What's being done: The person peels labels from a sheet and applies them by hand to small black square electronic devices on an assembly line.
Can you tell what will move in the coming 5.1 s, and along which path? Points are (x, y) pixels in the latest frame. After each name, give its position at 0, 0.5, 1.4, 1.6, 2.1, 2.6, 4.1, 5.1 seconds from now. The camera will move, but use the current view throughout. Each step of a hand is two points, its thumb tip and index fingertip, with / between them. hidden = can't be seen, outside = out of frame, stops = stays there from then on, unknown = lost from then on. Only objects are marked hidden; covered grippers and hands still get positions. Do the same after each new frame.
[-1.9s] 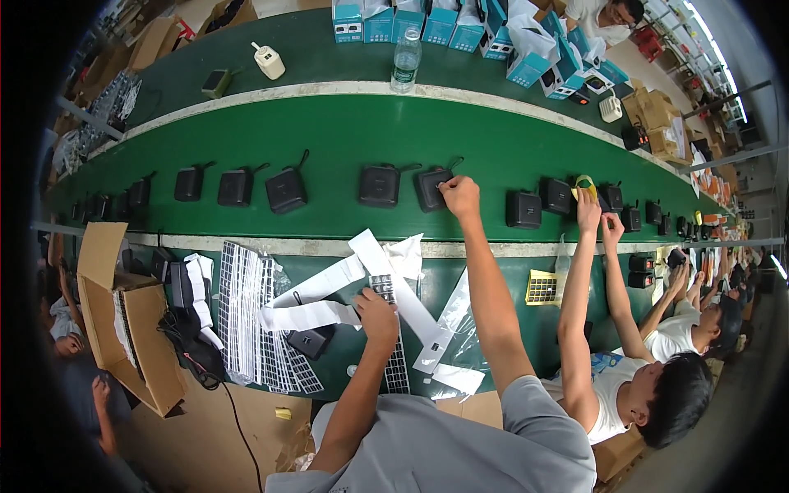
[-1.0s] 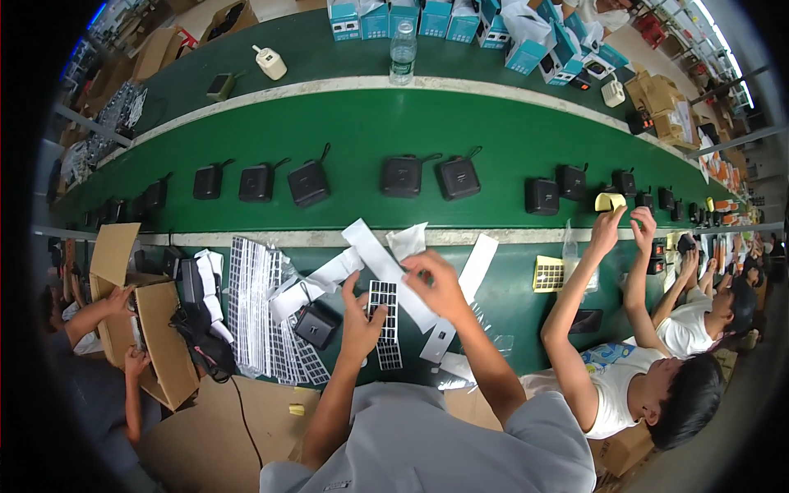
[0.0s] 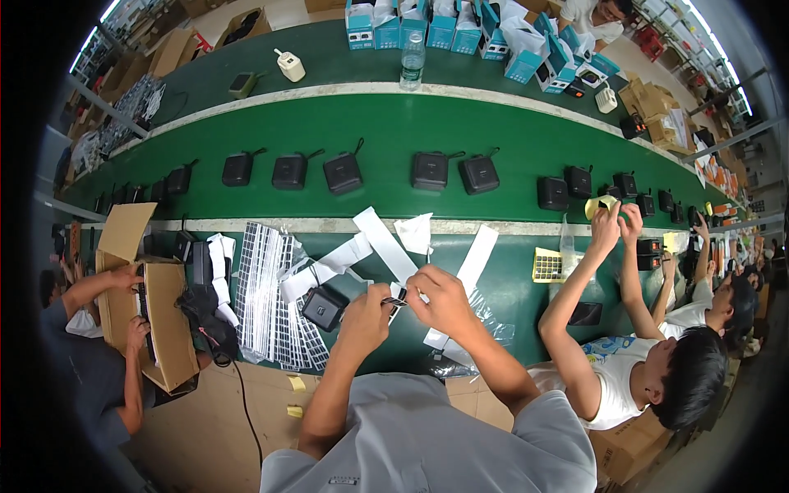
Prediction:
sheet of small black labels: (394, 302) (403, 300) (388, 290) (391, 289) (391, 285) (392, 291) (377, 312) (382, 308)
small black label: hidden (430, 260) (462, 159) (469, 159) (475, 138) stops
small black label: hidden hidden hidden hidden hidden (419, 260) (425, 172) (453, 176)
left hand: (387, 306)/(384, 291) (395, 303)/(402, 293) (387, 295)/(380, 278) (389, 295)/(383, 278) (388, 289)/(380, 275) (390, 297)/(388, 282) (378, 319)/(380, 305) (384, 313)/(380, 300)
right hand: (411, 289)/(410, 285) (409, 291)/(411, 284) (461, 174)/(464, 181) (465, 174)/(469, 181) (400, 279)/(399, 269) (405, 275)/(403, 273) (428, 176)/(434, 180) (424, 212)/(427, 212)

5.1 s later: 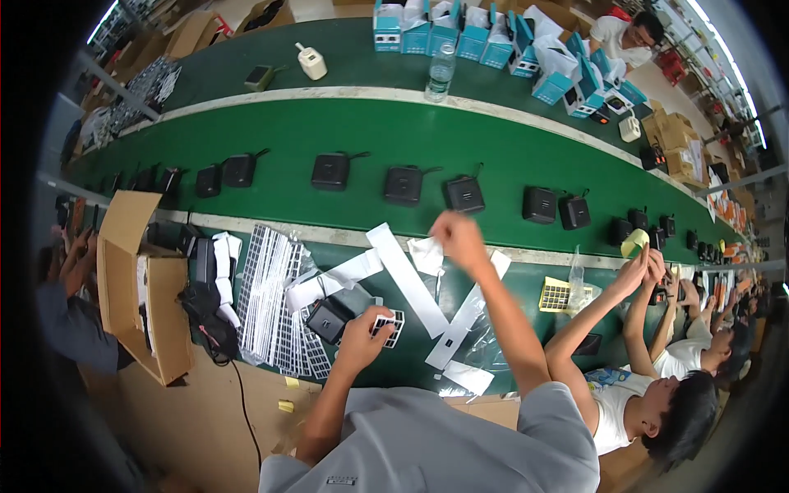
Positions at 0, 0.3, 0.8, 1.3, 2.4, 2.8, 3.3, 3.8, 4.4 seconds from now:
sheet of small black labels: (388, 327) (383, 340) (358, 368) (360, 369) (351, 338) (352, 340) (351, 327) (345, 342) (347, 338)
small black label: hidden hidden hidden hidden (455, 187) (463, 189) (466, 209) stops
left hand: (390, 331)/(387, 318) (387, 337)/(383, 326) (363, 368)/(364, 358) (364, 371)/(366, 359) (350, 340)/(351, 326) (352, 338)/(351, 323) (353, 335)/(346, 311) (341, 339)/(343, 328) (343, 332)/(346, 324)
right hand: (438, 232)/(442, 232) (395, 332)/(394, 327) (373, 359)/(376, 357) (373, 368)/(378, 368) (458, 188)/(461, 195) (464, 195)/(473, 202) (358, 326)/(357, 315) (356, 339)/(362, 329) (360, 334)/(366, 327)

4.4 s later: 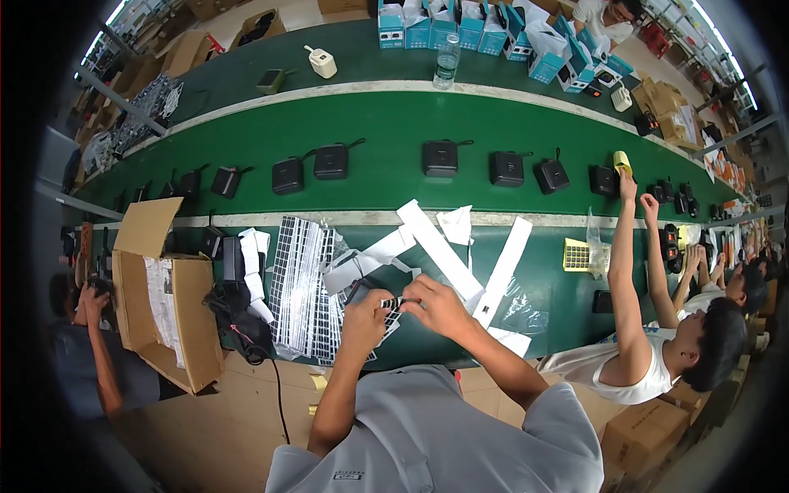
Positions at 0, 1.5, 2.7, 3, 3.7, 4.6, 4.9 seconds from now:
sheet of small black labels: (391, 312) (386, 302) (358, 300) (361, 300) (358, 298) (354, 294) (350, 297)
small black label: hidden (394, 253) (393, 166) (401, 168) (472, 159) stops
small black label: hidden hidden hidden hidden hidden (368, 184) (377, 168)
left hand: (385, 308)/(388, 298) (383, 292)/(374, 281) (349, 292)/(342, 284) (352, 292)/(345, 284) (353, 290)/(346, 283) (345, 284)/(337, 279) (342, 290)/(335, 285)
right hand: (404, 306)/(409, 297) (404, 248)/(401, 242) (390, 160)/(395, 164) (398, 161)/(405, 164) (358, 247)/(356, 245) (377, 192)/(383, 199) (387, 170)/(393, 176)

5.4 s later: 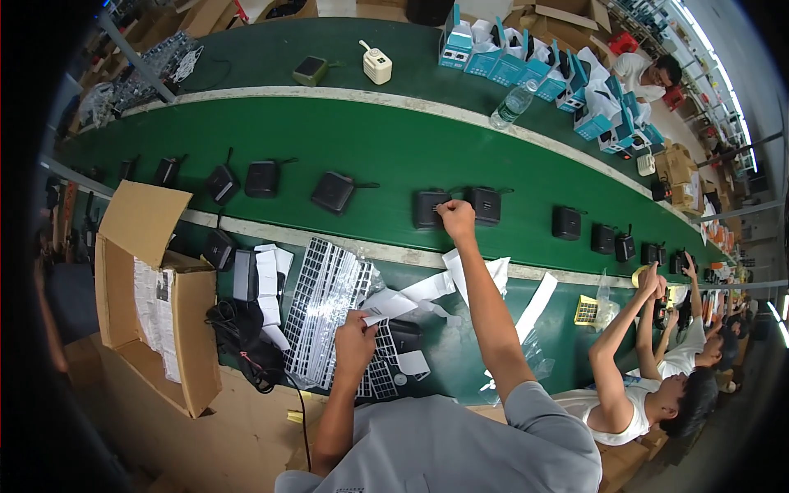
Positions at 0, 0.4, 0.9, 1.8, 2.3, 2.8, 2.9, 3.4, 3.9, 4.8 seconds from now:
sheet of small black labels: (380, 334) (382, 334) (411, 343) (435, 369) (436, 377) (442, 382) (444, 379) (429, 363) (442, 333) (428, 312)
small black label: (435, 208) (446, 208) (489, 235) (489, 235) (489, 235) (489, 235) (489, 235) hidden hidden hidden
left hand: (373, 327)/(365, 319) (375, 329)/(366, 319) (406, 339)/(402, 316) (429, 368)/(429, 354) (428, 373)/(428, 363) (423, 382)/(443, 383) (421, 379)/(443, 380) (432, 355)/(426, 342) (436, 329)/(440, 321) (421, 310)/(428, 304)
right hand: (439, 206)/(443, 209) (447, 207)/(456, 210) (427, 337)/(430, 319) (438, 367)/(445, 362) (440, 372)/(447, 372) (458, 374)/(470, 370) (458, 374)/(469, 373) (450, 356)/(458, 347) (456, 332)/(456, 323) (435, 312)/(440, 313)

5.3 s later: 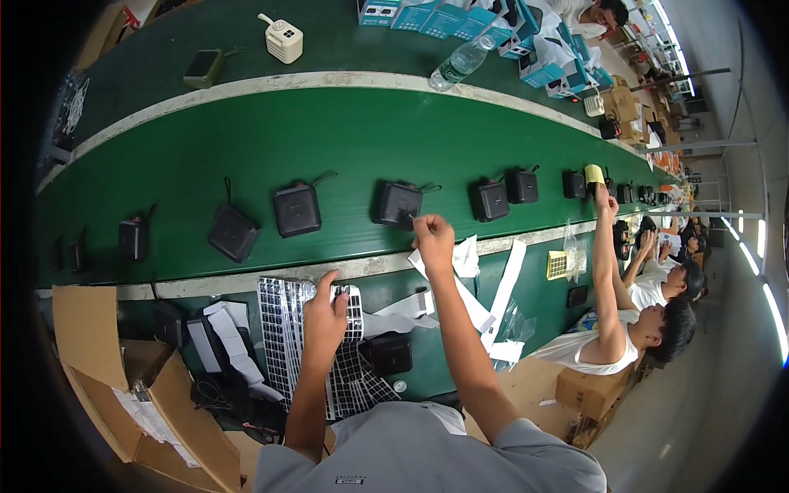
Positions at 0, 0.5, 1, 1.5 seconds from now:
sheet of small black labels: (348, 311) (338, 320) (342, 326) (338, 338)
small black label: (411, 217) (417, 205) (426, 198) (439, 197)
left hand: (343, 297)/(334, 272) (334, 315)/(323, 295) (339, 321)/(327, 304) (334, 336)/(324, 321)
right hand: (415, 220)/(414, 226) (418, 204)/(420, 210) (427, 197)/(433, 203) (438, 205)/(440, 194)

